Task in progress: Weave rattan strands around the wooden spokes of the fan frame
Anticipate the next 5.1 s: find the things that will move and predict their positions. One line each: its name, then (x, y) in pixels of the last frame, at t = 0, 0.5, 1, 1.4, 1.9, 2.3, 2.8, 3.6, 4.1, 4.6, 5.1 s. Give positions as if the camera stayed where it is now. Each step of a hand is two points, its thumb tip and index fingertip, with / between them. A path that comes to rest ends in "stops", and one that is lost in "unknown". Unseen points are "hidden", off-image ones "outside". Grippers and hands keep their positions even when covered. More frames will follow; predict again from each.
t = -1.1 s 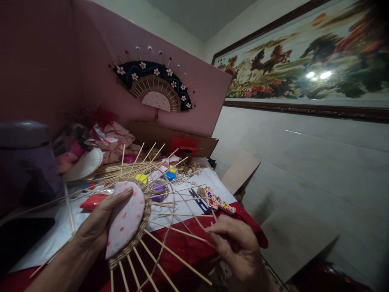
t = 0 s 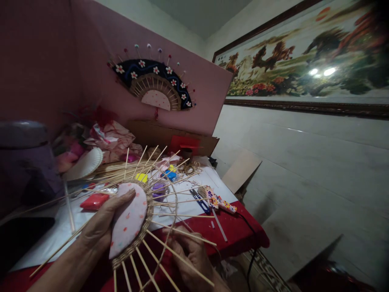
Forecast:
brown weaving strand: (171, 229) (171, 224) (170, 218) (171, 213) stops
floral hot glue gun: (217, 200) (217, 200) (217, 200) (217, 200) (217, 200) (217, 200) (215, 200) (214, 190) (191, 194) stops
left hand: (136, 195)/(136, 195) (142, 195)/(134, 188) (167, 201)/(171, 198) (168, 201)/(170, 206) (168, 203)/(171, 206) stops
right hand: (171, 242)/(161, 238) (168, 231)/(160, 224) (165, 234)/(156, 225) (167, 233)/(158, 237) (176, 234)/(172, 247) (221, 204)/(219, 194) (222, 204)/(223, 203) (214, 199)/(221, 213) (190, 202)/(201, 212) (189, 203)/(201, 213) (189, 204)/(204, 211)

